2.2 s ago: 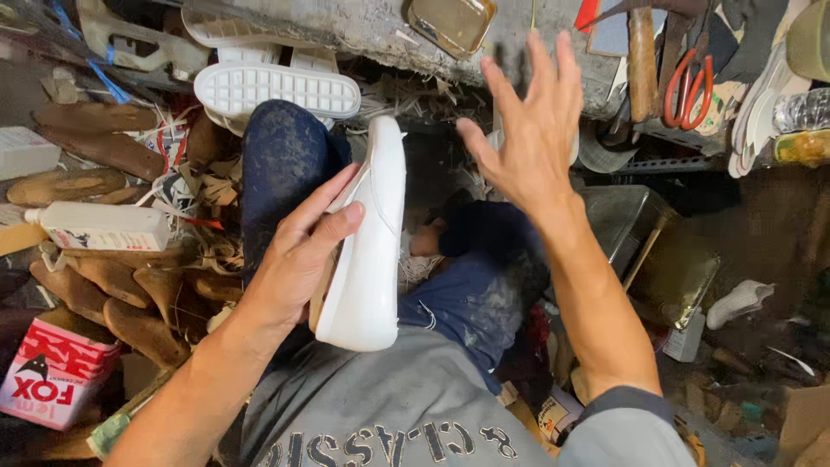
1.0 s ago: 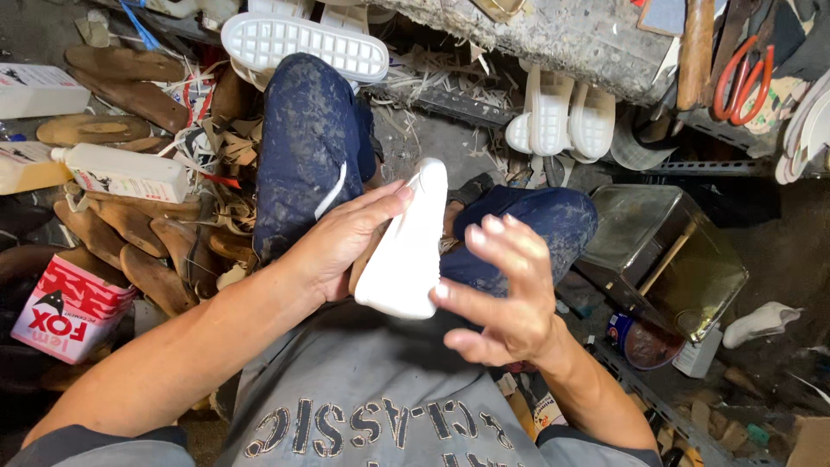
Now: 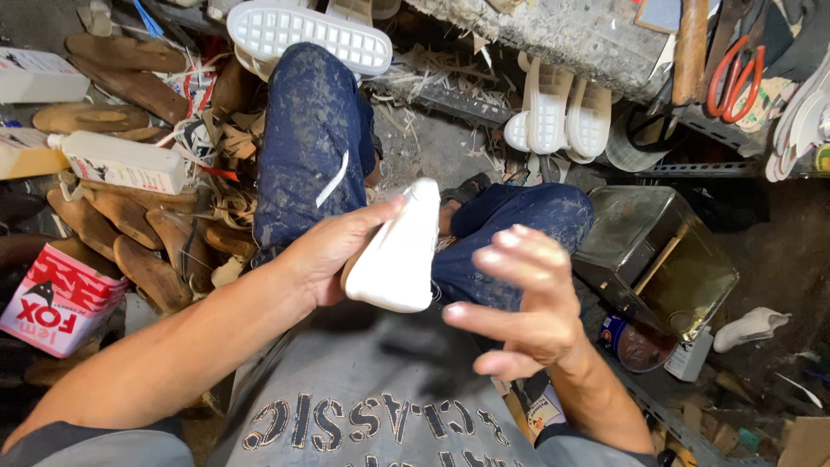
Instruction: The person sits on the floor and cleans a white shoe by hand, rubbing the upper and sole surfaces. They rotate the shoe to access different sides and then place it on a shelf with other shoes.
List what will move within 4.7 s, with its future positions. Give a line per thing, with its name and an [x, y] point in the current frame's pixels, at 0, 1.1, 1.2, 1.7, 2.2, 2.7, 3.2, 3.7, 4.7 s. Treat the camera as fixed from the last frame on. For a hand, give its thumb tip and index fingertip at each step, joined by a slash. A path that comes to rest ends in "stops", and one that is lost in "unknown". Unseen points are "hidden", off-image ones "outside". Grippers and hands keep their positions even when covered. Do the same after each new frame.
white shoe on a wooden last: [397, 253] [367, 156] [366, 144] [399, 182] [420, 209] [404, 205] [377, 182] [339, 159] [403, 218]
left hand: [405, 208]/[430, 224] [321, 113]/[371, 119] [326, 118]/[357, 108] [369, 209]/[358, 159] [383, 249]/[370, 177] [373, 236]/[355, 175] [341, 202]/[337, 164] [303, 132]/[361, 144] [377, 219]/[397, 167]
right hand: [485, 377]/[451, 322] [489, 8]/outside [505, 18]/outside [464, 249]/[470, 170] [508, 274]/[496, 206] [461, 293]/[452, 242] [543, 200]/[512, 136] [475, 14]/outside [479, 228]/[490, 147]

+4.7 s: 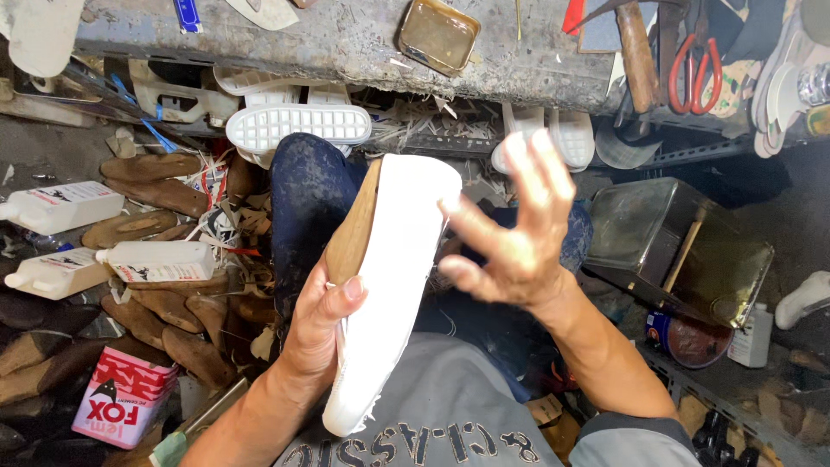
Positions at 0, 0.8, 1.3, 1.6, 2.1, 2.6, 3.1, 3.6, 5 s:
white shoe on a wooden last: [386, 283] [366, 268] [338, 247] [351, 243] [385, 265] [387, 280] [383, 281] [385, 285] [374, 295]
left hand: [360, 292]/[376, 236] [338, 261]/[366, 228] [307, 233]/[353, 227] [325, 231]/[363, 215] [365, 267]/[377, 213] [367, 277]/[389, 231] [363, 287]/[378, 234] [360, 306]/[365, 231] [342, 324]/[367, 230]
right hand: [450, 282]/[447, 208] [481, 141]/[515, 78] [435, 85]/[457, 47] [459, 172]/[459, 130] [423, 320]/[407, 272] [447, 272]/[435, 213] [439, 317]/[417, 255] [455, 314]/[428, 254] [464, 301]/[445, 225]

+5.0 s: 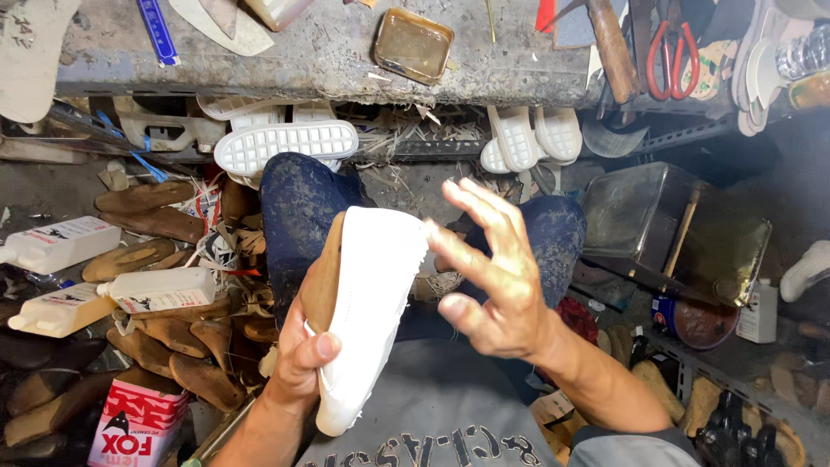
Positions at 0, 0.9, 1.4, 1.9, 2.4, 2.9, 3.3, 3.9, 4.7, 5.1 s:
white shoe on a wooden last: [366, 311] [307, 234] [361, 239] [378, 264] [366, 260] [332, 241] [312, 205] [365, 219] [393, 256] [377, 245]
left hand: [335, 345]/[355, 246] [266, 237]/[328, 213] [327, 255]/[377, 224] [350, 288]/[379, 230] [342, 282]/[374, 226] [300, 241]/[357, 216] [284, 208]/[327, 181] [346, 237]/[364, 188] [378, 292]/[379, 222] [365, 266]/[368, 221]
right hand: [453, 311]/[429, 237] [403, 95]/[428, 46] [413, 314]/[398, 247] [437, 326]/[411, 273] [410, 360]/[377, 303] [427, 123]/[434, 65] [416, 98]/[428, 55] [406, 337]/[387, 267] [439, 358]/[415, 299] [419, 400]/[387, 360]

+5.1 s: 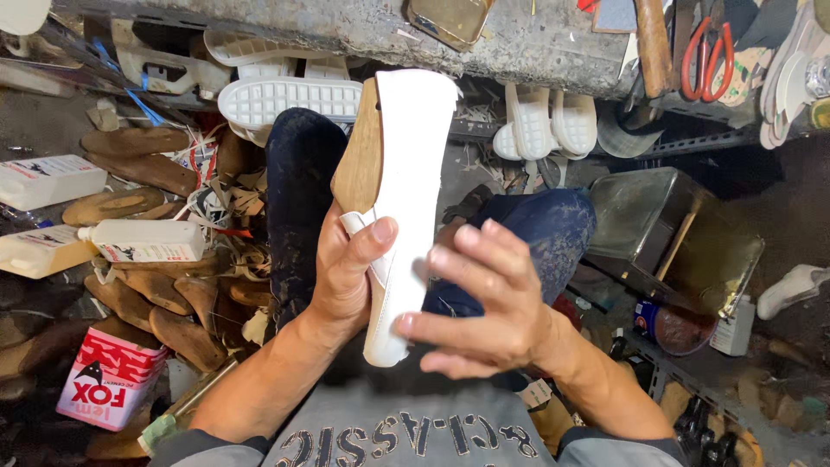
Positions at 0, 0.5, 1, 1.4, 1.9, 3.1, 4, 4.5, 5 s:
white shoe on a wooden last: [401, 210] [358, 190] [356, 161] [399, 189] [422, 219] [416, 222] [367, 210] [364, 194] [415, 222]
left hand: [389, 230]/[392, 185] [346, 176]/[363, 151] [343, 148]/[352, 119] [395, 181]/[388, 143] [426, 222]/[410, 173] [409, 240]/[403, 185] [344, 189]/[373, 200] [346, 159]/[371, 168] [400, 180]/[405, 172]
right hand: [429, 374]/[399, 331] [442, 77]/[456, 4] [465, 77]/[483, 55] [430, 339]/[421, 272] [472, 354]/[448, 305] [477, 304]/[449, 240] [459, 80]/[476, 26] [461, 68]/[475, 19] [440, 336]/[435, 286]

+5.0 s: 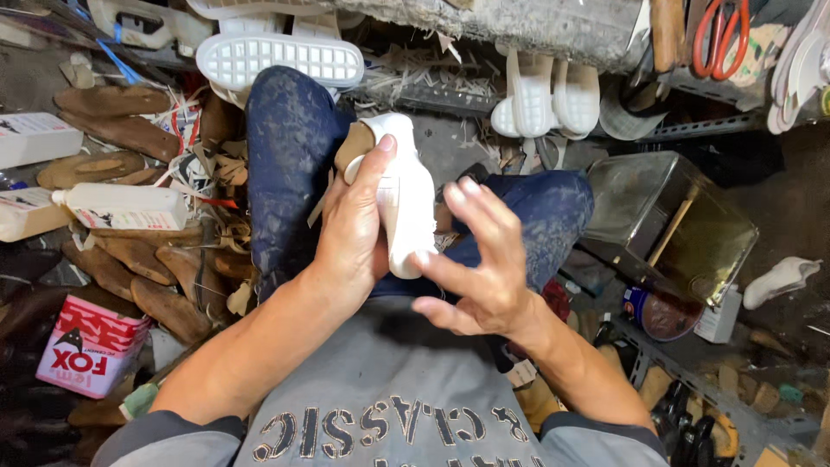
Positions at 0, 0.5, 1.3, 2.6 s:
white shoe on a wooden last: [402, 195] [411, 237] [414, 258] [411, 267]
left hand: [387, 148]/[394, 141] [406, 192]/[405, 197] [399, 209]/[399, 223] [398, 220]/[399, 238]
right hand: [422, 315]/[419, 262] [444, 359]/[430, 300] [445, 352]/[428, 325] [434, 376]/[417, 331]

